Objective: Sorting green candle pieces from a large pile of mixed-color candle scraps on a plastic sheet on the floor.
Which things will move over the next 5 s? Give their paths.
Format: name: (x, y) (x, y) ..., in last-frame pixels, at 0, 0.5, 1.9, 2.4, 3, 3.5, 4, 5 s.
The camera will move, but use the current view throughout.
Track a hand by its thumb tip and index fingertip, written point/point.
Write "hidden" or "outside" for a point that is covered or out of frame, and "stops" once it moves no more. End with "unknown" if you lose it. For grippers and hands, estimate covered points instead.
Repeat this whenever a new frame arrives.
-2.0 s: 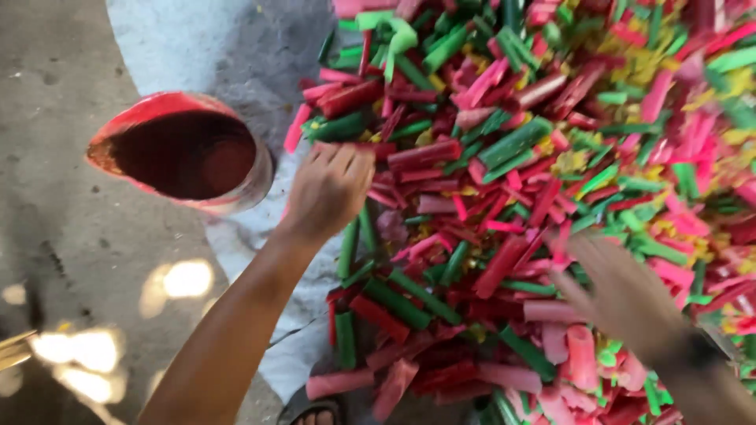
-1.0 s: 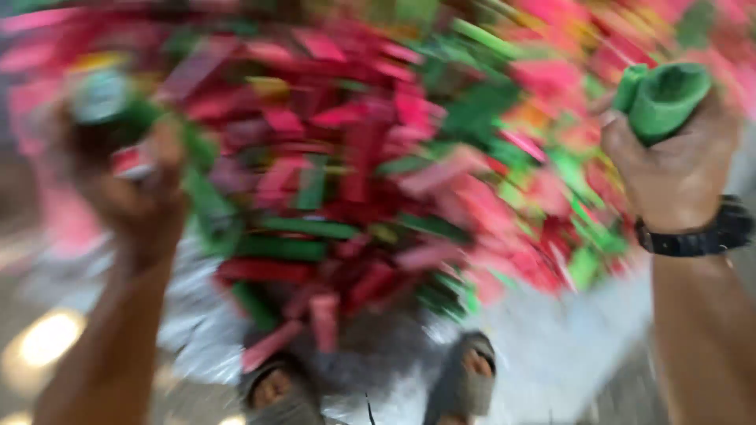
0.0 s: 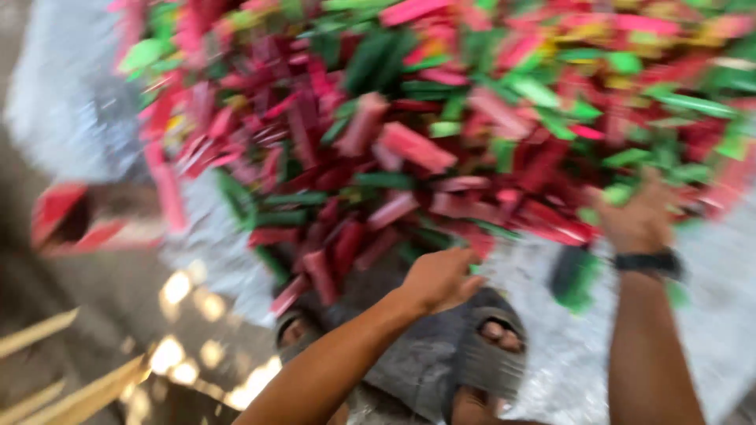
dark green candle piece: (384, 182) (384, 182) (378, 163) (351, 163) (589, 310) (620, 273) hidden hidden
long green candle stick: (293, 199) (293, 199) (284, 192) (259, 107) (561, 307) (619, 281) hidden hidden
ribbed dark green candle piece: (279, 218) (279, 218) hidden (285, 171) (557, 274) hidden hidden hidden
slim green candle piece: (233, 201) (233, 201) (233, 201) (233, 201) (233, 201) (233, 201) (233, 201) (257, 232)
short green candle piece: (272, 264) (272, 264) (272, 264) (272, 264) (272, 264) (272, 264) (272, 264) (267, 235)
broken dark green candle piece: (438, 243) (438, 243) (438, 243) (438, 243) (438, 243) (438, 243) (438, 243) (452, 260)
left hand: (472, 275)/(468, 260) (247, 219)/(242, 211) (259, 191)/(259, 187) (274, 154)/(283, 144) (493, 322)/(510, 280) (295, 207)/(288, 205) (240, 199)/(205, 184) (247, 251)/(246, 234)

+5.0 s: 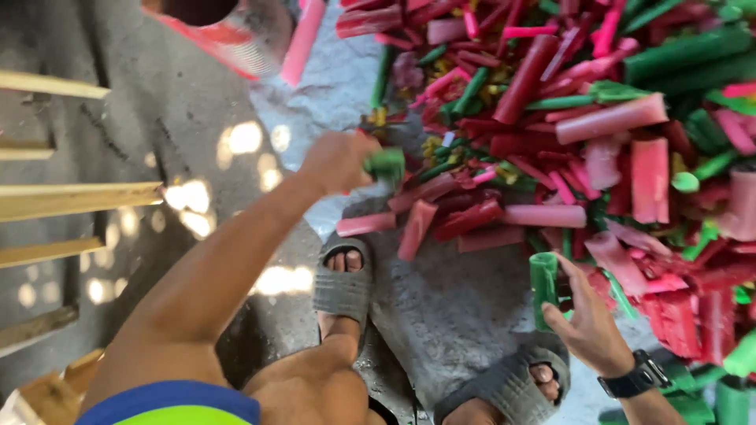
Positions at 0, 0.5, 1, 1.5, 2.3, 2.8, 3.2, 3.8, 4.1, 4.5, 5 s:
slim green candle piece: (384, 163) (363, 113) (631, 327) hidden hidden hidden hidden hidden hidden hidden hidden
short green candle piece: (385, 170) (493, 240) (631, 331) hidden hidden hidden hidden hidden hidden hidden hidden
broken dark green candle piece: (543, 290) (601, 396) outside hidden hidden hidden hidden hidden hidden hidden hidden
light green candle stick: (742, 354) (742, 354) (742, 354) outside (702, 369) (697, 380) (712, 418) outside outside outside hidden
bunch of large dark green candles: (691, 61) (691, 61) (691, 61) (691, 61) (691, 61) (691, 61) (691, 61) (721, 115) (729, 125) (727, 125) outside
left hand: (362, 177)/(371, 159) (377, 144)/(369, 142) (662, 384)/(649, 340) (560, 265)/(563, 245) (436, 79)/(422, 74) (442, 72)/(437, 61) (694, 59)/outside (689, 152)/(688, 89) (701, 157)/(711, 97) (710, 152)/(710, 115) outside
right hand: (547, 312)/(554, 257) outside/(655, 392) outside (730, 328)/outside (749, 387)/(751, 356) (669, 402)/(674, 369) (668, 421)/(664, 395) outside/(707, 400) outside (746, 188)/outside outside

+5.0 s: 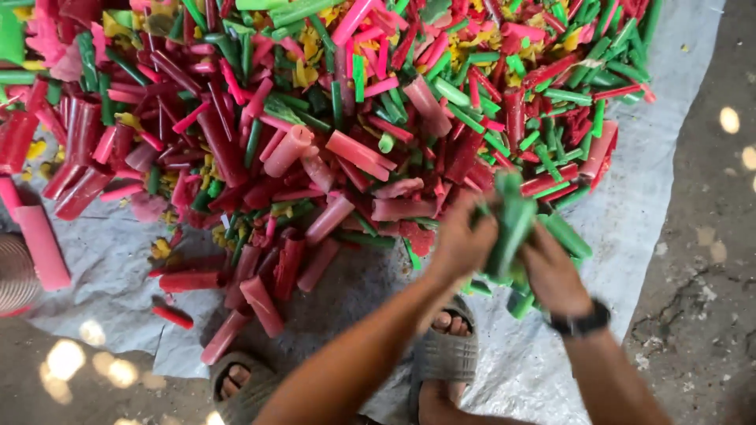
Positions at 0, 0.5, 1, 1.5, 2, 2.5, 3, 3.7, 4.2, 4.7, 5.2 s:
bunch of large dark green candles: (508, 227) (490, 228) stops
bunch of thin green candle sticks: hidden hidden hidden hidden (405, 262) (389, 269) (376, 233) (400, 223) stops
left hand: (495, 218)/(496, 196) (460, 235)/(469, 216) (325, 238)/(323, 240) (331, 242)/(337, 234) (383, 254)/(389, 248) (372, 269)/(369, 256) (377, 257)/(371, 245) (318, 233)/(317, 232) (245, 191)/(239, 183) (244, 189)/(236, 183) (246, 199)/(226, 185)
right hand: (509, 247)/(505, 211) (467, 282)/(485, 243) (362, 249)/(343, 240) (340, 209)/(333, 204) (449, 202)/(445, 198) (394, 243)/(402, 220) (390, 237)/(401, 215) (412, 245)/(416, 220) (414, 239)/(416, 215) (383, 244)/(383, 223) (338, 253)/(329, 236)

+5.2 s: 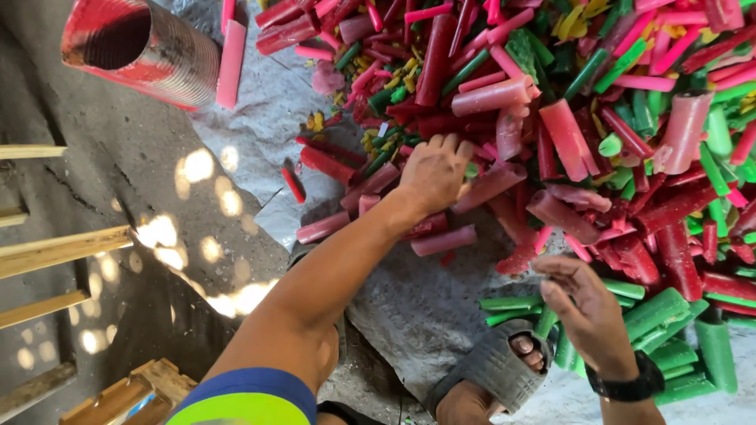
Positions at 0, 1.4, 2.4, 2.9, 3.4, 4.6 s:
small green candle sticks: (470, 171) (569, 280) (671, 306) (670, 317) (704, 325) (663, 332)
wide green candle chunk: hidden (408, 115) (703, 335) (690, 331) (723, 350) (665, 374)
handful of dark green candle scraps: hidden hidden (476, 52) (506, 61) (535, 70) (494, 77)
left hand: (467, 182)/(460, 160) (386, 104)/(407, 114) (472, 69)/(461, 52) (537, 71)/(539, 66) (512, 68)/(530, 48) (580, 95)/(566, 38)
right hand: (542, 291)/(539, 267) (560, 276)/(551, 262) (736, 336)/(698, 301) (724, 339)/(688, 298) outside/(724, 311) (668, 373)/(724, 357)

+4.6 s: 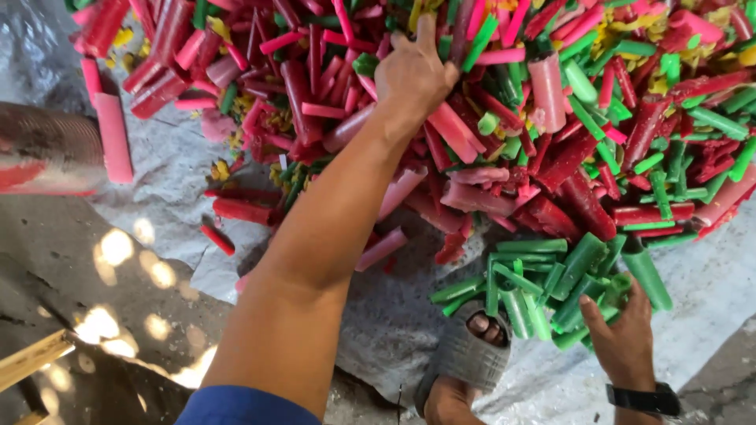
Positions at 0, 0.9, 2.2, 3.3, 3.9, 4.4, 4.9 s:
handful of dark green candle scraps: (367, 65) (516, 215) (510, 254) (510, 249) (519, 253) (519, 253) (549, 271)
thin dark green candle piece: hidden hidden (211, 125) (211, 125) hidden hidden (321, 59)
left hand: (450, 66)/(421, 14) (494, 230)/(496, 205) (272, 158)/(265, 159) (294, 133)/(286, 126) (234, 86)/(231, 81) (269, 130)/(271, 120) (325, 98)/(325, 69)
right hand: (586, 302)/(628, 275) (526, 209)/(503, 199) (523, 244)/(500, 214) (524, 241)/(501, 211) (533, 240)/(511, 216) (533, 242)/(511, 217) (562, 265)/(536, 236)

